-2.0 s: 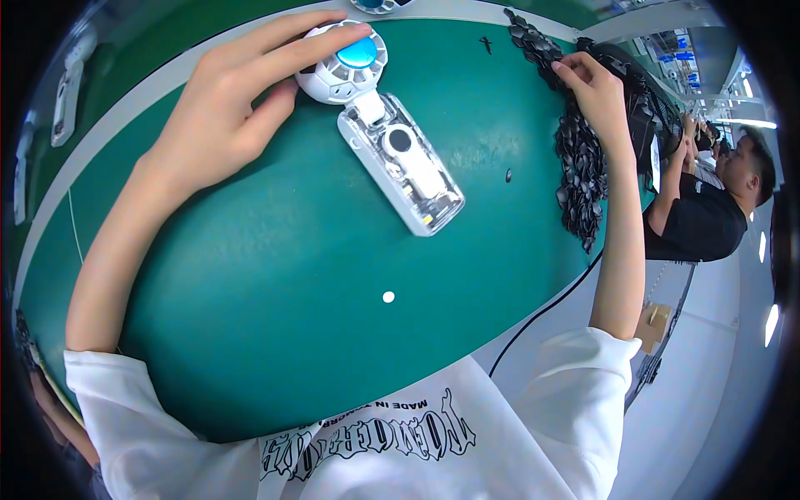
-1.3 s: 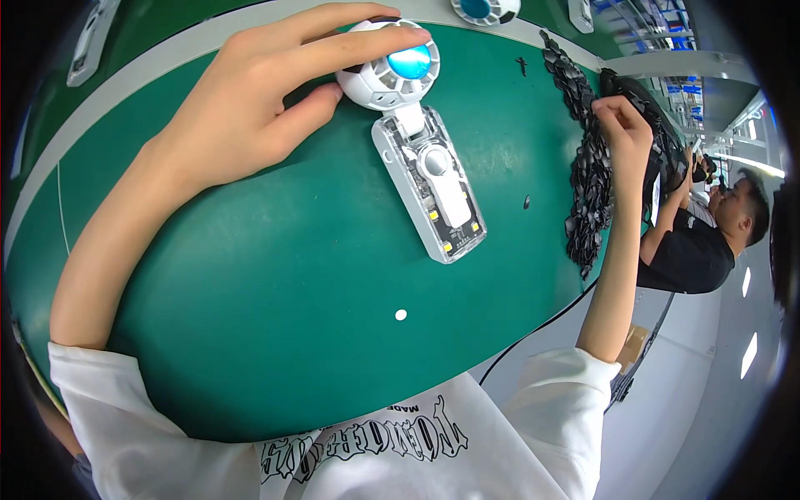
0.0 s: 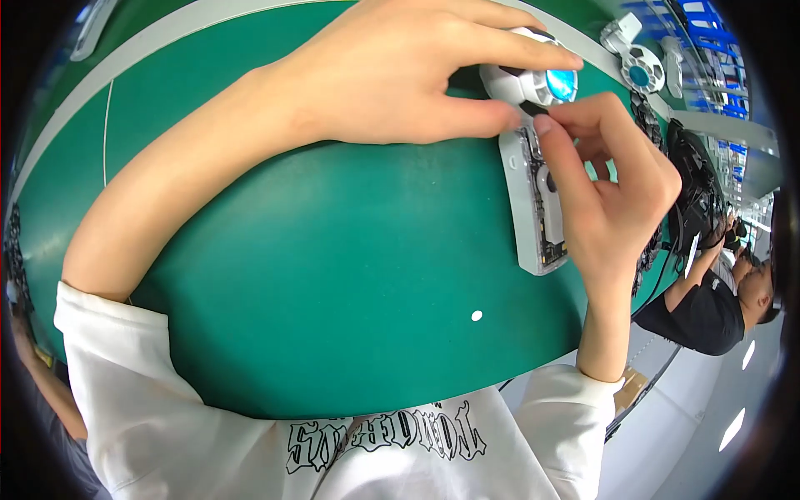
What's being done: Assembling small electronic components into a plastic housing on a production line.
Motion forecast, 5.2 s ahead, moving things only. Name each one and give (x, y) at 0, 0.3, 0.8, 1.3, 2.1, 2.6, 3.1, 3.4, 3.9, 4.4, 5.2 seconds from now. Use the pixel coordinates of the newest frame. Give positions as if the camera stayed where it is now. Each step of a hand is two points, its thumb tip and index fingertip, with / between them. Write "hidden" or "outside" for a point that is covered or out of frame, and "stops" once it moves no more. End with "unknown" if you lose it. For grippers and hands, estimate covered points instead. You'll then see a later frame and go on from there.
white handheld fan with blue cap and clear handle: (531, 144) (537, 149) (534, 153) (533, 156) (517, 89) (525, 98) outside outside hidden hidden hidden
white handheld fan with blue cap and clear handle: hidden hidden hidden hidden hidden hidden hidden outside (480, 220) (474, 214) (472, 218)
small black pentagonal panel: (535, 110) (544, 112) (528, 116) (529, 113) (511, 62) (520, 71) hidden hidden hidden hidden hidden
small black pentagonal panel: hidden hidden hidden hidden hidden hidden hidden hidden (639, 164) (612, 195) (615, 164)
left hand: (503, 113)/(578, 48) (516, 105)/(571, 50) (504, 96)/(575, 73) (508, 104)/(576, 75) (508, 64)/(554, 35) (492, 57)/(547, 28) outside outside (464, 244)/(500, 187) (488, 233)/(527, 198) (487, 227)/(545, 185)
right hand: (549, 120)/(561, 118) (551, 122)/(566, 129) (506, 130)/(536, 62) (495, 122)/(532, 73) (496, 87)/(508, 16) (521, 142)/(560, 56) (613, 31)/(623, 13) (657, 148)/(660, 137) (648, 165)/(648, 165) (631, 195)/(628, 190) (628, 175)/(629, 167)

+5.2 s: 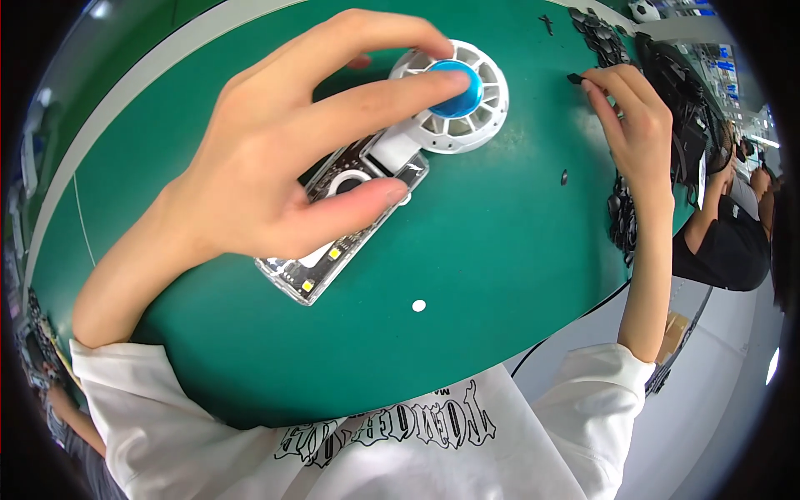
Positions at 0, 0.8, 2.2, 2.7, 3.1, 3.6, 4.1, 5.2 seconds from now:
white handheld fan with blue cap and clear handle: (375, 172) (292, 207) (367, 186) (361, 184) (359, 175) (384, 164) (433, 162) (386, 167)
small black pentagonal panel: (575, 79) (467, 139) (481, 143) (474, 141) hidden hidden hidden (471, 131)
left hand: (380, 177)/(428, 102) (377, 130)/(404, 38) (437, 109)/(510, 47) (416, 108)/(472, 39) (387, 94)/(414, 45) (392, 160)/(416, 131) (399, 209)/(432, 174) (403, 126)/(456, 84)
right hand: (595, 88)/(593, 78) (492, 143)/(493, 139) (471, 163)/(474, 41) (456, 159)/(482, 34) (443, 141)/(489, 28) (426, 161)/(491, 38) (434, 171)/(481, 43) (479, 151)/(494, 38)

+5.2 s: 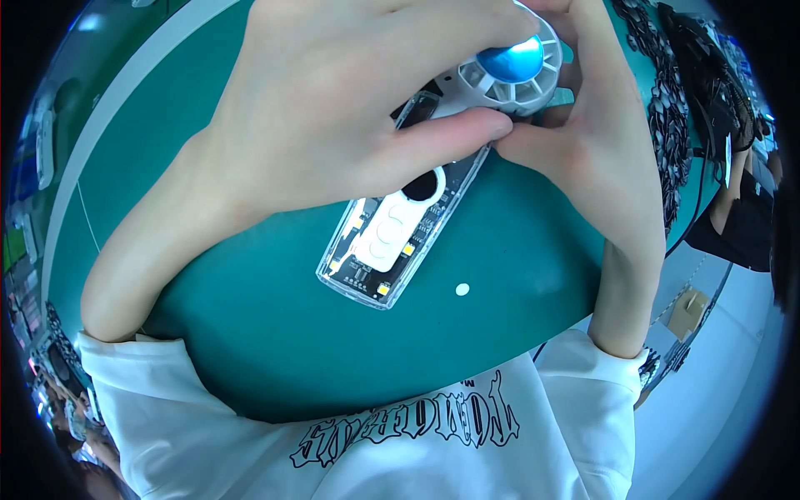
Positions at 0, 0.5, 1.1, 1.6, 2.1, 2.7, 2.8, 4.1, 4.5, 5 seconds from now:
white handheld fan with blue cap and clear handle: (435, 156) (400, 158) (442, 159) (380, 69) (391, 65) (394, 94) (395, 94) (413, 91) (392, 65) (413, 23)
small black pentagonal panel: (519, 119) (472, 113) hidden hidden hidden (420, 122) (421, 119) (442, 98) (433, 93) hidden
small black pentagonal panel: hidden hidden hidden (621, 39) (614, 32) (534, 166) (526, 158) (508, 152) (504, 135) (470, 118)
left hand: (450, 111)/(510, 68) (425, 90)/(489, 34) (451, 102)/(531, 47) (371, 140)/(507, 93) (393, 124)/(512, 77) (379, 124)/(499, 84) (373, 112)/(494, 78) (394, 159)/(467, 69) (429, 133)/(534, 47) (438, 131)/(518, 41)
right hand: (524, 139)/(539, 21) (489, 97)/outside (502, 135)/(489, 14) (629, 39)/(628, 27) (629, 46)/(630, 37) (558, 183)/(571, 166) (549, 180)/(563, 164) (447, 147)/outside (459, 151)/(436, 2) (617, 24)/(611, 2)

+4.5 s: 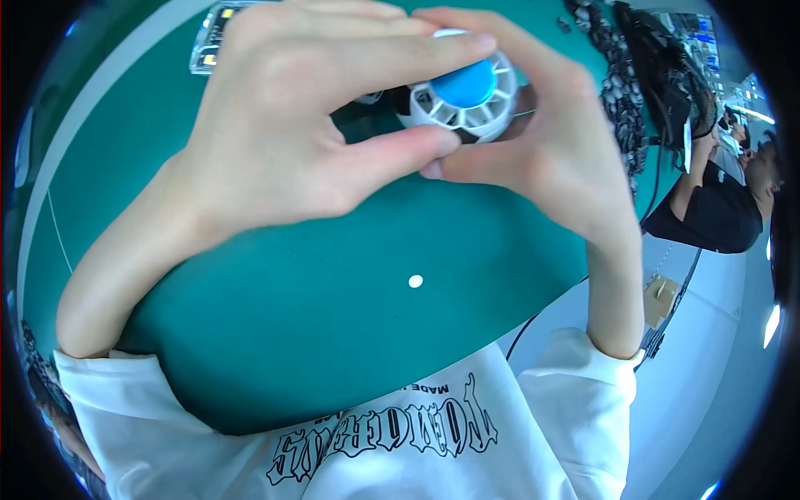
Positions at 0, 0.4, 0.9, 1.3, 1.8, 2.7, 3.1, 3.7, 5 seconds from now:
white handheld fan with blue cap and clear handle: (362, 75) (383, 36) (451, 65) (459, 64) (457, 73) (443, 70) (413, 50) (366, 98) (429, 85)
small black pentagonal panel: (465, 136) (433, 124) (426, 115) (445, 109) (430, 110) hidden hidden hidden hidden
small black pentagonal panel: hidden (564, 29) (573, 59) (490, 150) (485, 159) (457, 159) (433, 167) (245, 144) (379, 85)
small black pentagonal panel: hidden hidden hidden hidden hidden hidden hidden (563, 25) (435, 133)
left hand: (395, 138)/(492, 56) (403, 137)/(478, 52) (419, 172)/(477, 118) (382, 150)/(429, 99) (372, 145)/(421, 94) (413, 167)/(474, 128) (395, 161)/(459, 90) (291, 213)/(326, 90) (331, 132)/(360, 37)
right hand: (424, 153)/(405, 17) (573, 32)/(568, 11) (579, 79)/(582, 73) (500, 166)/(515, 116) (467, 176)/(470, 18) (453, 190)/(429, 68) (557, 97)/(524, 24) (576, 27)/(570, 13) (421, 180)/(440, 108)

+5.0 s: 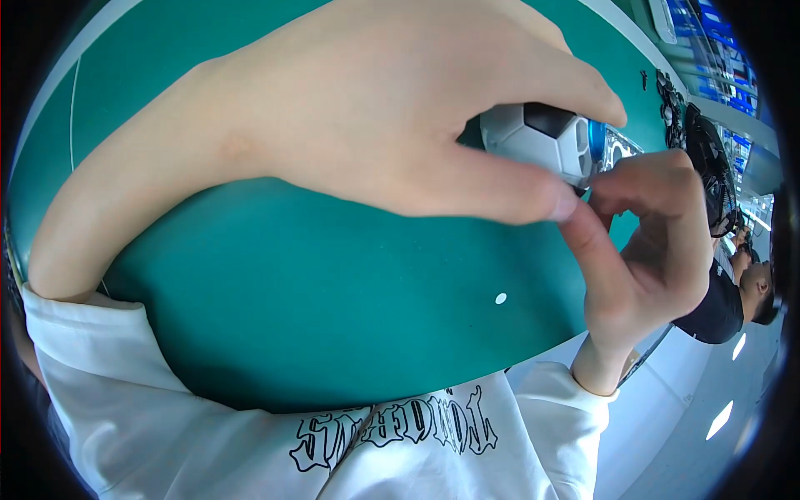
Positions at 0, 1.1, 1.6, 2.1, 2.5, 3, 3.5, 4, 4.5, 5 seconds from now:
white handheld fan with blue cap and clear handle: (594, 147) (567, 152) (581, 157) (571, 152) (579, 146) (556, 113) (572, 139) (579, 132) (596, 149) (586, 144)
small black pentagonal panel: (580, 191) (522, 193) hidden hidden hidden hidden hidden hidden hidden hidden
small black pentagonal panel: hidden hidden (666, 115) (661, 115) (488, 134) (458, 199) (543, 286) (599, 109) (621, 109) (592, 102)
left hand: (478, 138)/(542, 60) (481, 183)/(556, 114) (500, 65)/(591, 57) (507, 62)/(610, 52) (527, 69)/(650, 93) (526, 48)/(611, 36) (546, 61)/(617, 40) (557, 63)/(634, 34) (584, 91)/(631, 52) (561, 65)/(650, 66)
right hand: (544, 223)/(599, 176) (506, 204)/(529, 45) (675, 126)/(676, 109) (666, 116)/(665, 105) (629, 150)/(633, 134) (494, 228)/(494, 188) (538, 279)/(551, 288) (618, 129)/(628, 96) (613, 127)/(656, 61) (558, 97)/(619, 23)

